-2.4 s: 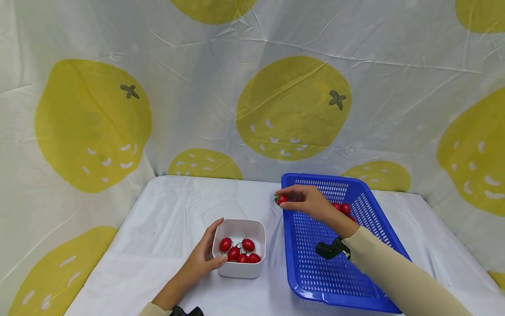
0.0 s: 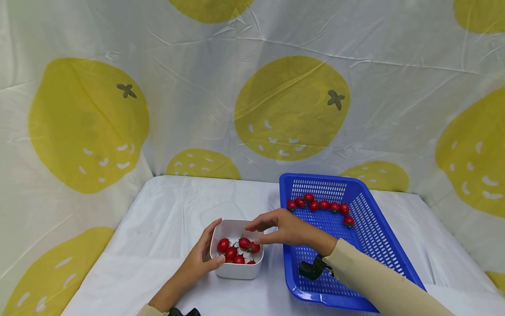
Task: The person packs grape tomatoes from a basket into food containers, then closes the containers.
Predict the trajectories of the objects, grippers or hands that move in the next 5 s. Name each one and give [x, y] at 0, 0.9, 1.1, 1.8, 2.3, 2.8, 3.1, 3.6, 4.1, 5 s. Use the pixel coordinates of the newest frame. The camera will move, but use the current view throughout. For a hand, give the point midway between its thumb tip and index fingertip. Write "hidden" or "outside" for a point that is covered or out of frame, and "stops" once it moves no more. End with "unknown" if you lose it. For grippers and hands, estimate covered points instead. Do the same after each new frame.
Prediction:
right hand: [255, 237] [256, 235] [256, 233] [265, 219] [282, 205] [295, 196] [304, 192] [311, 191] [314, 193] [310, 204]

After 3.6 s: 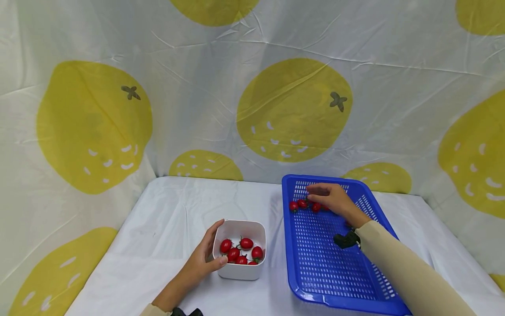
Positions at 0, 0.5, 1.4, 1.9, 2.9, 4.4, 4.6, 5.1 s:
red grape tomato: [311, 198] [311, 198] [306, 206] [307, 208] [306, 198] [279, 202] [275, 206] [264, 215]
right hand: [314, 193] [316, 195] [312, 206] [311, 208] [309, 199] [283, 203] [277, 208] [266, 216]

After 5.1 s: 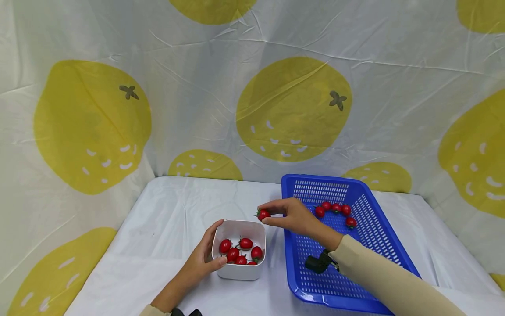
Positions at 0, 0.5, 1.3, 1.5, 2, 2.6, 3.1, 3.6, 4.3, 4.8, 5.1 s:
red grape tomato: [264, 215] [256, 224] [252, 237] [245, 241] stops
right hand: [266, 216] [257, 225] [254, 230] [254, 230] [255, 230] [256, 227] [266, 211] [283, 204] [292, 199] [298, 197] [299, 201]

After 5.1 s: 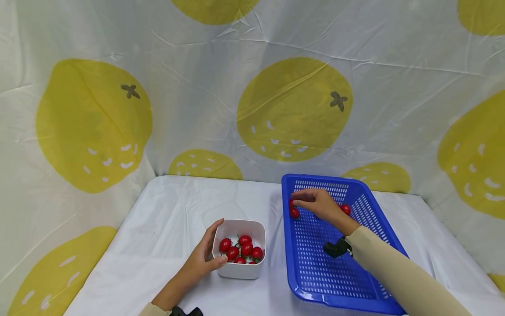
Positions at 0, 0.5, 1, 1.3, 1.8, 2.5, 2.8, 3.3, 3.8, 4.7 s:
red grape tomato: [295, 213] [295, 213] [293, 216] [294, 216] [294, 217] [294, 216] [296, 214] [298, 205] [300, 193] [284, 199]
right hand: [299, 201] [298, 209] [299, 215] [298, 217] [297, 218] [299, 218] [300, 215] [303, 207] [303, 195] [288, 199]

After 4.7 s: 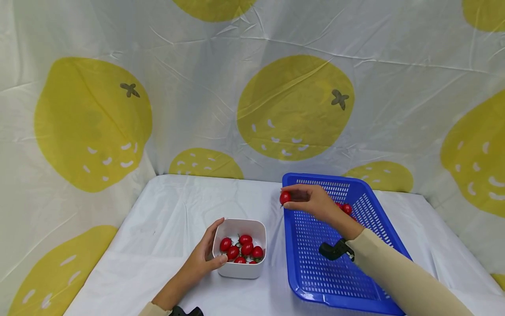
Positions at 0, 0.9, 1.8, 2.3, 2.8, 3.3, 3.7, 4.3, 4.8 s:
red grape tomato: [285, 198] [260, 216] [254, 226] [253, 235] [254, 239] stops
right hand: [288, 199] [263, 218] [256, 228] [256, 229] [256, 228] [256, 227] [260, 222] [280, 208] [296, 198]

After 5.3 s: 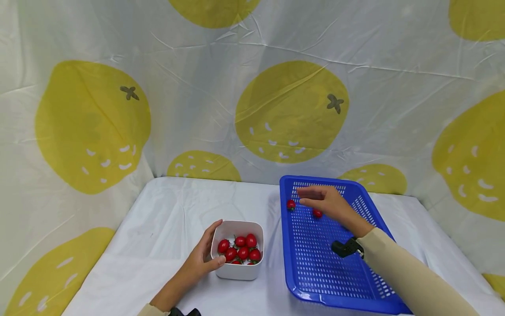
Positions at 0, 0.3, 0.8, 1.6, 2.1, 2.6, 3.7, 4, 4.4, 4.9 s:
red grape tomato: [317, 213] [317, 213] [317, 213] [317, 213] [314, 213] [314, 214] [313, 213] [313, 212] [312, 209] [311, 197]
right hand: [305, 197] [312, 198] [318, 202] [320, 208] [318, 214] [318, 216] [316, 215] [316, 214] [315, 210] [315, 199]

